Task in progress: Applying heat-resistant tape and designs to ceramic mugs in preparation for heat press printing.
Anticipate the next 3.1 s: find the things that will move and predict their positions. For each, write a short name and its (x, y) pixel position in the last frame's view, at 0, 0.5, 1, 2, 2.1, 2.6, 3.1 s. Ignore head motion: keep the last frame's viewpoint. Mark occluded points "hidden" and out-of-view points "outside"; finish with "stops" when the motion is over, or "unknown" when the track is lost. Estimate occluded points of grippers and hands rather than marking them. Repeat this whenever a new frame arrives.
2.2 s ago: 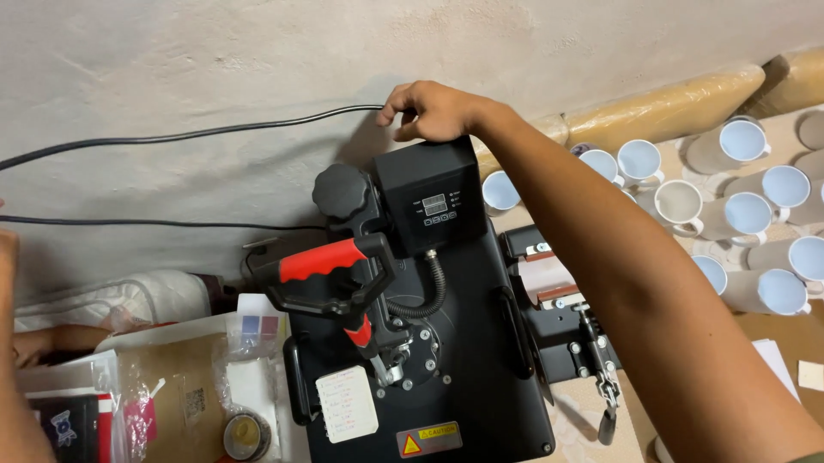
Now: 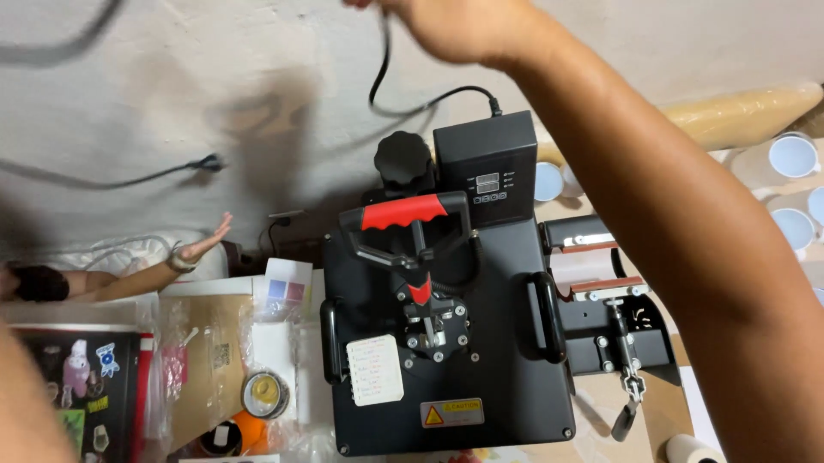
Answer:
black power cord: hidden (213, 254) (304, 318) hidden hidden hidden hidden

